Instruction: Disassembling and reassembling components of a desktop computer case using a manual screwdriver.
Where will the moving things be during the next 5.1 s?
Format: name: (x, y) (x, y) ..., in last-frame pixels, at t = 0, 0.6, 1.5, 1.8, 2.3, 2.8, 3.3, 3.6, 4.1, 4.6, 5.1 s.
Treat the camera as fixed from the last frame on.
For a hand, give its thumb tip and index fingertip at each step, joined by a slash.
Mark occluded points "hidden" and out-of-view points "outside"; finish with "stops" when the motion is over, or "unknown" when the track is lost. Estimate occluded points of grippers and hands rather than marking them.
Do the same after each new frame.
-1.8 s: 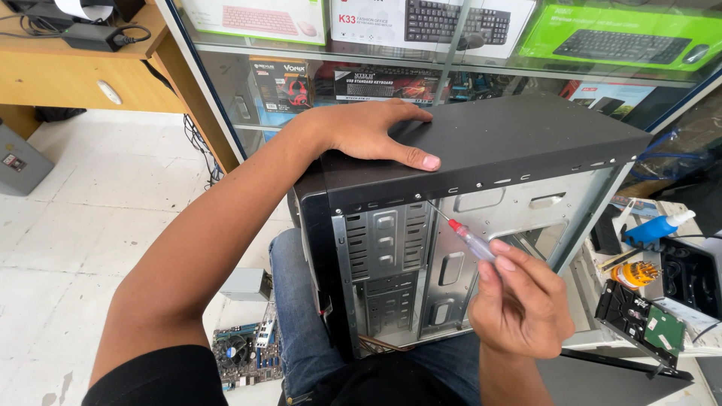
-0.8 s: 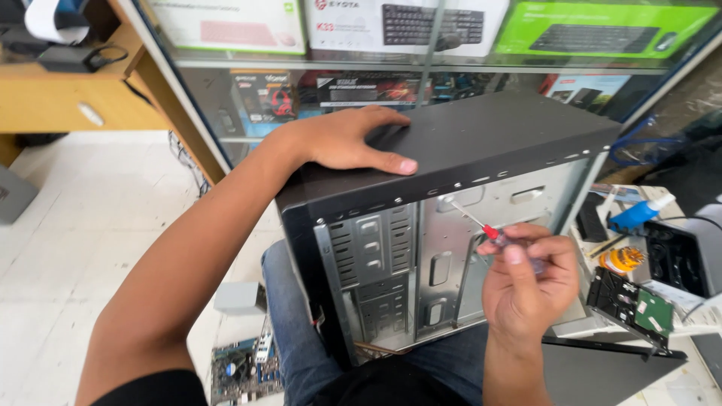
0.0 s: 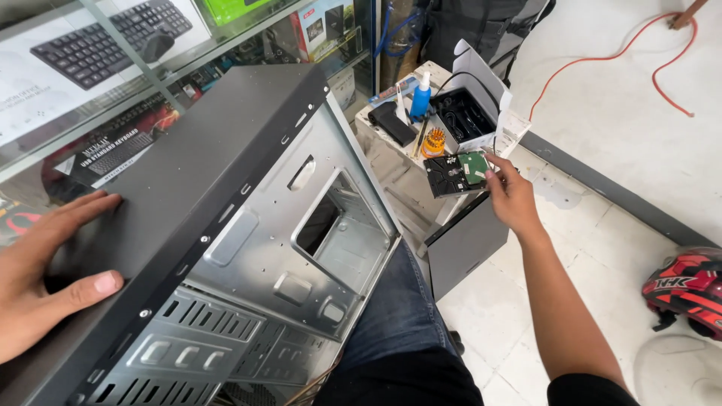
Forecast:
screwdriver with clear handle and red collar: (493, 167) hidden hidden hidden (489, 181) (482, 186) (479, 178) (421, 205) (267, 246) (210, 268) (210, 266)
small silver screw: hidden hidden hidden hidden hidden hidden (448, 175) (388, 196) (220, 236) (149, 262) (142, 260)
left hand: (114, 278)/(111, 202) (114, 280)/(109, 200) (116, 283)/(111, 201) (113, 282)/(108, 203) (111, 282)/(107, 200) (112, 283)/(107, 202) (114, 282)/(108, 203) (128, 273)/(116, 200) (119, 290)/(116, 201) (120, 293)/(119, 202) (125, 289)/(119, 201)
right hand: (488, 173)/(484, 155) (462, 180)/(459, 175) (439, 166)/(452, 170) (482, 156)/(471, 141) (491, 185)/(487, 183) (480, 189)/(480, 188) (482, 180)/(478, 179) (432, 204)/(417, 200) (281, 249)/(259, 239) (218, 270)/(199, 263) (218, 269)/(199, 262)

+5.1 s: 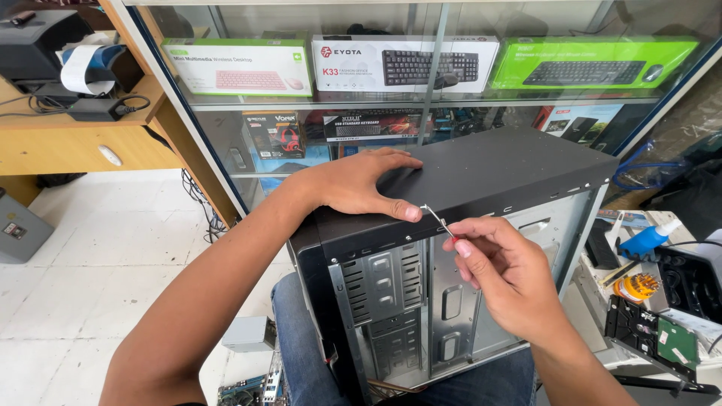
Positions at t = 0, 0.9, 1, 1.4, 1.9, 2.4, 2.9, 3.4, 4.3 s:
screwdriver with clear handle and red collar: (458, 240) (460, 241) (459, 241) (461, 241) (510, 305) (470, 277) (464, 272) (457, 271) (447, 279)
small silver screw: (424, 206) (425, 211) (424, 210) (426, 210) (435, 269) (420, 241) (423, 242) (419, 241) (416, 239)
right hand: (463, 245)/(452, 232) (462, 250)/(451, 236) (461, 250)/(451, 235) (465, 246)/(454, 234) (504, 304)/(526, 296) (463, 281)/(500, 279) (457, 278)/(494, 275) (453, 276)/(464, 278) (438, 298)/(473, 306)

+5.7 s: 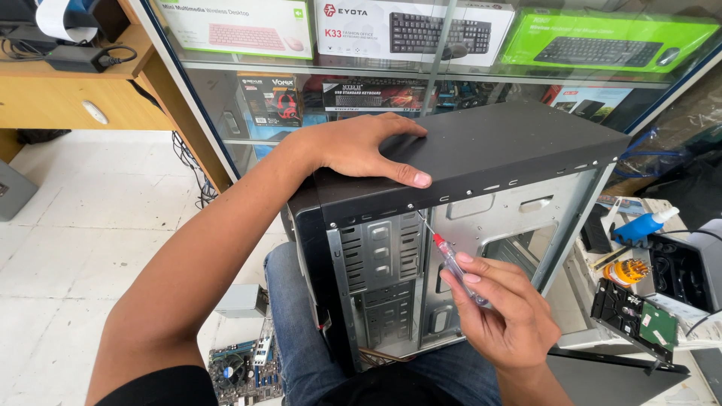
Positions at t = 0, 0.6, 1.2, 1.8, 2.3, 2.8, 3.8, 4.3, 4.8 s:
right hand: (445, 274)/(471, 280) (446, 272)/(479, 277) (449, 265)/(478, 271) (441, 261)/(466, 263) (459, 276)/(467, 270) (462, 291)/(464, 275) (457, 290)/(468, 279) (464, 277)/(479, 276) (455, 283)/(483, 288)

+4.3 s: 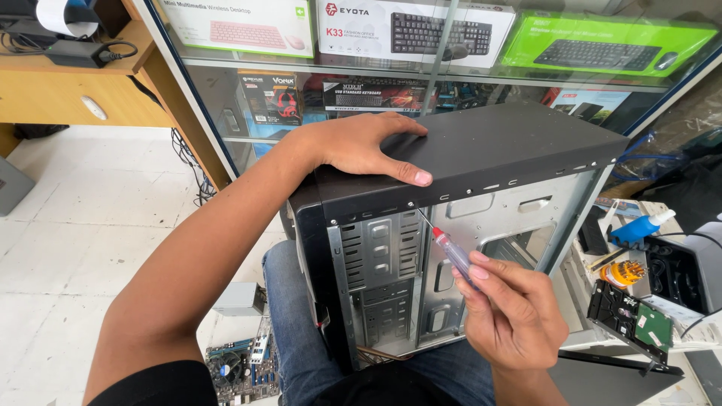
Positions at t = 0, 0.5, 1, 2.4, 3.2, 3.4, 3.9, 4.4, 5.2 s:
right hand: (464, 275)/(479, 274) (455, 282)/(483, 286) (457, 283)/(476, 287) (454, 290)/(485, 297) (468, 288)/(471, 278) (446, 292)/(490, 291) (447, 284)/(489, 284) (440, 290)/(479, 287) (453, 293)/(456, 286)

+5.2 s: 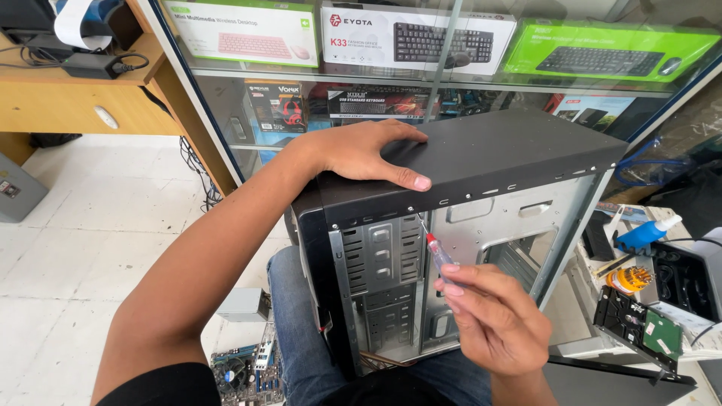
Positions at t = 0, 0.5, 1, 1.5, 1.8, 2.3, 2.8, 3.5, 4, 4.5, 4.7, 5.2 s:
right hand: (452, 297)/(455, 289) (455, 285)/(469, 282) (456, 289)/(472, 288) (456, 284)/(483, 278) (438, 291)/(473, 287) (450, 296)/(462, 289) (457, 295)/(459, 288) (443, 293)/(472, 291) (441, 298)/(456, 293) (441, 294)/(451, 281) (445, 289)/(457, 276) (454, 303)/(453, 294)

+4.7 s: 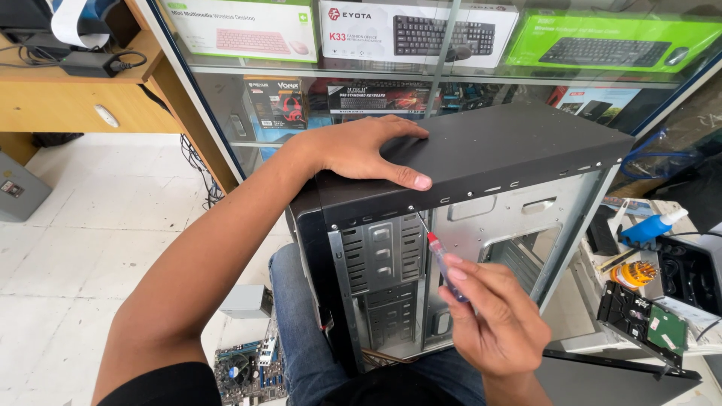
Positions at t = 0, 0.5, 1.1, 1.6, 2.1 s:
right hand: (445, 287)/(457, 274) (454, 301)/(453, 292) (452, 295)/(457, 282) (460, 277)/(485, 278) (449, 290)/(467, 291)

